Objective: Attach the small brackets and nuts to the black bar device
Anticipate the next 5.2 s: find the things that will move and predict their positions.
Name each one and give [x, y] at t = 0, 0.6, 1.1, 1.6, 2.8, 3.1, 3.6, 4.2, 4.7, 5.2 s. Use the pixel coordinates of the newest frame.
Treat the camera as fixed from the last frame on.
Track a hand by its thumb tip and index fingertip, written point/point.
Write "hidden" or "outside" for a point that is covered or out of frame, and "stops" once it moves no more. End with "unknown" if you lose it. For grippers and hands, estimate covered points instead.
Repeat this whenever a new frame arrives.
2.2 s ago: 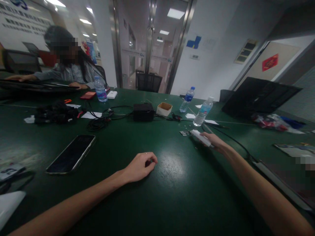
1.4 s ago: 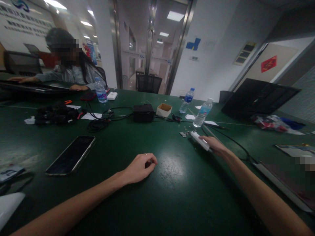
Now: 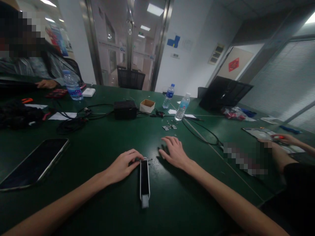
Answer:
black bar device with white frame: [145, 180] [145, 183] [145, 184] [145, 183] [146, 186] [146, 185] [146, 188] [151, 189] stops
small metal bracket: [166, 128] [166, 128] [161, 137] [154, 150] stops
left hand: [139, 162]/[144, 161] [140, 164]/[145, 163] [140, 165]/[145, 163] [140, 165]/[145, 163] [140, 166]/[145, 164] [140, 166]/[145, 164] [141, 168]/[145, 165] [143, 168]/[146, 167] stops
right hand: [160, 150]/[161, 141] [169, 123]/[175, 119] [162, 126]/[161, 123] [156, 155]/[153, 142] [169, 150]/[167, 149] [170, 150]/[169, 151] [169, 150]/[169, 152] [172, 153]/[172, 154] [158, 166]/[157, 167] [157, 169]/[156, 168]

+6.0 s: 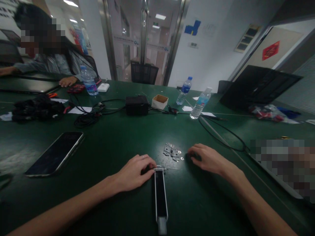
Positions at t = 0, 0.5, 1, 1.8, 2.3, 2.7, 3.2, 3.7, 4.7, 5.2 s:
right hand: [192, 157]/[188, 154] [185, 158]/[184, 158] [171, 171]/[168, 169] [170, 173]/[168, 171] [169, 172]/[167, 171] [167, 173]/[167, 171] [165, 171]/[164, 169] [189, 156]/[188, 154] [191, 160]/[189, 159] [188, 161]/[190, 162]

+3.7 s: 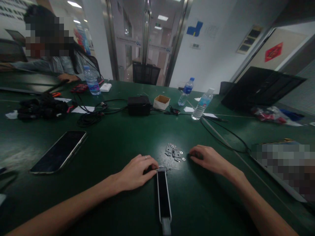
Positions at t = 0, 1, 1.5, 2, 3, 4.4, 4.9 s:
small metal bracket: [177, 155] [177, 155] [177, 155] [177, 155] [177, 155] [183, 149] [185, 148]
right hand: [191, 156]/[190, 155] [193, 160]/[191, 160] [190, 161]/[192, 162] [173, 173]/[173, 173] [171, 169]/[168, 162] [183, 155]/[181, 153] [183, 166]/[182, 165]

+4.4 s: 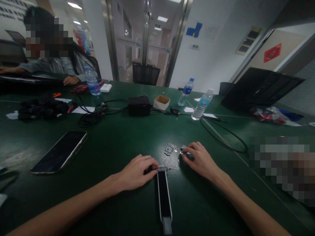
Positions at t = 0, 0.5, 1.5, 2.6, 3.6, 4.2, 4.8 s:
right hand: [183, 155]/[181, 154] [184, 166]/[182, 165] [170, 172]/[170, 170] [183, 154]/[180, 153] [180, 161]/[179, 161] [172, 171]/[169, 169] [172, 171]/[171, 171]

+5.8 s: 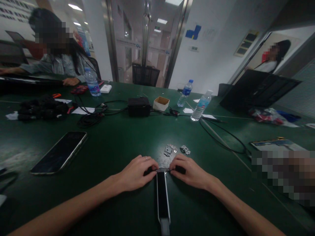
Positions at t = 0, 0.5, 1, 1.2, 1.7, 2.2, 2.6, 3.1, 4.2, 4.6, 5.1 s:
black bar device with white frame: [162, 197] [163, 197] [164, 197] [164, 197] [164, 196] [164, 196] [164, 197] [161, 192] [155, 181] stops
bunch of small nuts and washers: [173, 147] [173, 147] [173, 147] [173, 147] [173, 147] [173, 147] [173, 147] [173, 147] [168, 146] stops
left hand: [155, 172]/[159, 171] [156, 173]/[158, 171] [156, 172]/[158, 170] [156, 173]/[158, 171] [156, 172]/[158, 170] [156, 172]/[158, 171] [156, 173]/[158, 171] [155, 172]/[157, 171] [149, 171]/[147, 172] [149, 171]/[148, 172] [148, 175]/[146, 174]
right hand: [172, 172]/[170, 171] [168, 174]/[167, 173] [169, 173]/[169, 173] [170, 173]/[170, 174] [172, 169]/[171, 170] [171, 174]/[171, 172] [169, 173]/[168, 171] [167, 171]/[166, 169] [171, 149]/[167, 147] [172, 148]/[169, 148] [174, 149]/[173, 150]

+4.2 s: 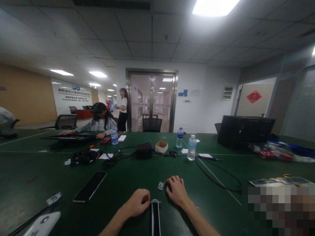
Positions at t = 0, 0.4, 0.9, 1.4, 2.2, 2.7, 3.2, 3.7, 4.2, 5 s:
left hand: [149, 201]/[148, 203] [149, 202]/[148, 203] [148, 204]/[147, 205] [146, 206]/[146, 207] [145, 207]/[146, 206] [146, 206]/[146, 206] stops
right hand: [168, 185]/[166, 183] [169, 184]/[168, 184] [170, 185]/[171, 187] [173, 189]/[170, 189] [175, 189]/[174, 189] [174, 183]/[175, 184] [178, 183]/[175, 184] [172, 188]/[172, 188] [169, 195]/[169, 195] [164, 197]/[161, 197]

